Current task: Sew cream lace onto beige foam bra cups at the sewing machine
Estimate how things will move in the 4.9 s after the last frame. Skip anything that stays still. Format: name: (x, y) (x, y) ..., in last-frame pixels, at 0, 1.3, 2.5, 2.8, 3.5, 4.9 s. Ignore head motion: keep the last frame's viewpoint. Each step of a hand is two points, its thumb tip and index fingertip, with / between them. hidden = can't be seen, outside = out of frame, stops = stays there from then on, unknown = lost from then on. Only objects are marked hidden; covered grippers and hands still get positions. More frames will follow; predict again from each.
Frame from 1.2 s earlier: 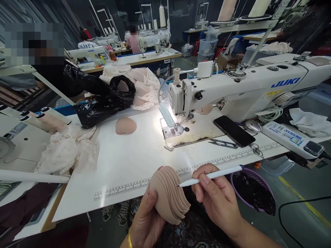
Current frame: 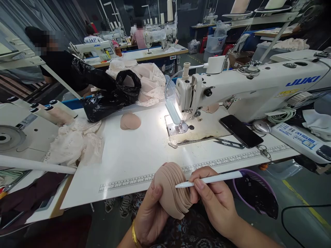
stack of beige foam bra cups: (173, 189) (173, 191) (166, 178) stops
white marking pen: (209, 180) (218, 176) (214, 159) (208, 160) (210, 163) (207, 171)
left hand: (160, 180)/(172, 168) (158, 180)/(169, 166) (154, 178)/(155, 155) (156, 179)/(156, 156) (157, 182)/(160, 158) (161, 183)/(162, 159)
right hand: (199, 180)/(191, 183) (201, 173)/(193, 166) (206, 156)/(198, 161) (202, 155)/(197, 165) (203, 161)/(199, 172) (198, 169)/(192, 179)

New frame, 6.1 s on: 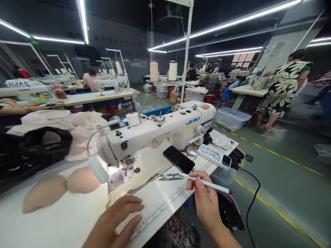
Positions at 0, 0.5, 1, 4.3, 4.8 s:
white marking pen: (206, 183) (228, 179) (222, 166) (184, 157) (184, 157)
black thread snips: (171, 177) (171, 177) (171, 177) (166, 183) (140, 214)
cream lace piece: hidden hidden hidden (3, 223) outside
left hand: (134, 211)/(136, 197) (182, 150)/(184, 154) (190, 157)/(189, 157) outside (41, 239)/(62, 213)
right hand: (197, 180)/(189, 179) (221, 172)/(213, 171) (216, 159)/(208, 160) (168, 188)/(166, 187) (140, 208)/(142, 208)

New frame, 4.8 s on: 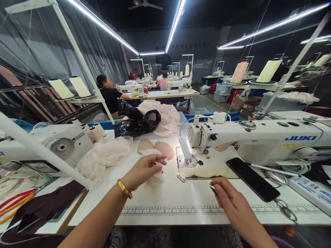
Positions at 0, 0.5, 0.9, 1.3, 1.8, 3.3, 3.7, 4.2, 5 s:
black thread snips: (214, 190) (184, 183) (221, 177) (240, 183) stops
cream lace piece: (155, 179) (177, 199) (183, 172) (189, 187) (185, 196) (177, 173) (176, 173) (180, 182) (194, 220)
single beige foam bra cup: hidden hidden hidden hidden hidden hidden hidden (179, 167) (189, 244)
left hand: (163, 163)/(164, 157) (191, 195)/(191, 171) (144, 156)/(143, 146) (187, 182)/(185, 188) (188, 182)/(187, 181) (147, 147)/(149, 149) (148, 149)/(149, 150) (173, 160)/(170, 163) (206, 238)/(213, 203)
right hand: (215, 186)/(212, 188) (193, 186)/(192, 194) (220, 181)/(220, 175) (195, 178)/(193, 180) (195, 180)/(194, 184) (191, 171)/(192, 177) (192, 171)/(193, 177) (196, 163)/(191, 172) (203, 222)/(195, 218)

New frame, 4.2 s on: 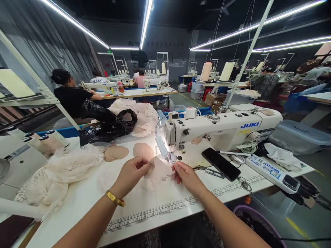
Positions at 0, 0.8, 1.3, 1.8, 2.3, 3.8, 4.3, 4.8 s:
cream lace piece: (161, 183) (171, 223) (159, 174) (155, 174) (166, 171) (171, 169) stops
single beige foam bra cup: (158, 169) outside (158, 173) (159, 179) (166, 172) (171, 168) stops
left hand: (151, 163)/(149, 167) (180, 241)/(188, 200) (150, 184)/(150, 192) unknown
right hand: (174, 162)/(171, 171) (178, 223)/(171, 221) (173, 175)/(169, 182) (173, 176)/(171, 181) (176, 169)/(170, 173) (180, 169)/(173, 170) (178, 167)/(171, 166) (178, 165)/(171, 165)

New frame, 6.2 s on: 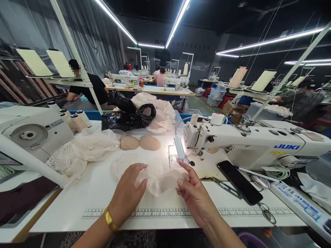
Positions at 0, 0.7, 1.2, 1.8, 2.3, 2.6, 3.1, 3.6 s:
cream lace piece: (162, 178) (169, 197) (170, 195) (173, 196) (173, 196) (173, 196) (184, 207) (184, 193)
single beige foam bra cup: (165, 180) (178, 200) (179, 200) (180, 199) (180, 199) (180, 199) (186, 191) (186, 179)
left hand: (148, 181)/(150, 173) (166, 180)/(169, 178) (172, 184)/(170, 173) (169, 182)/(171, 182) (174, 177)/(176, 182) (177, 180)/(180, 183) (172, 204)/(176, 212) (170, 182)/(175, 188)
right hand: (179, 177)/(179, 163) (190, 196)/(192, 183) (189, 197)/(192, 183) (189, 199)/(191, 182) (188, 199)/(190, 183) (188, 198)/(190, 182) (189, 177)/(185, 183) (190, 168)/(182, 171)

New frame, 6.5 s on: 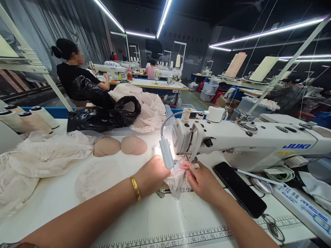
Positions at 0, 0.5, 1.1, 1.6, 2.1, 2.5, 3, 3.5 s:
left hand: (169, 176)/(167, 180) (161, 189)/(168, 186) (158, 174)/(163, 181) (160, 175)/(162, 181) (159, 175)/(163, 181) (159, 174)/(164, 180) (162, 183)/(167, 188) (165, 165)/(164, 172)
right hand: (190, 171)/(182, 170) (183, 180)/(172, 178) (186, 176)/(176, 171) (186, 174)/(175, 169) (186, 170)/(181, 167) (186, 171)/(181, 168) (186, 181)/(178, 186) (183, 176)/(174, 174)

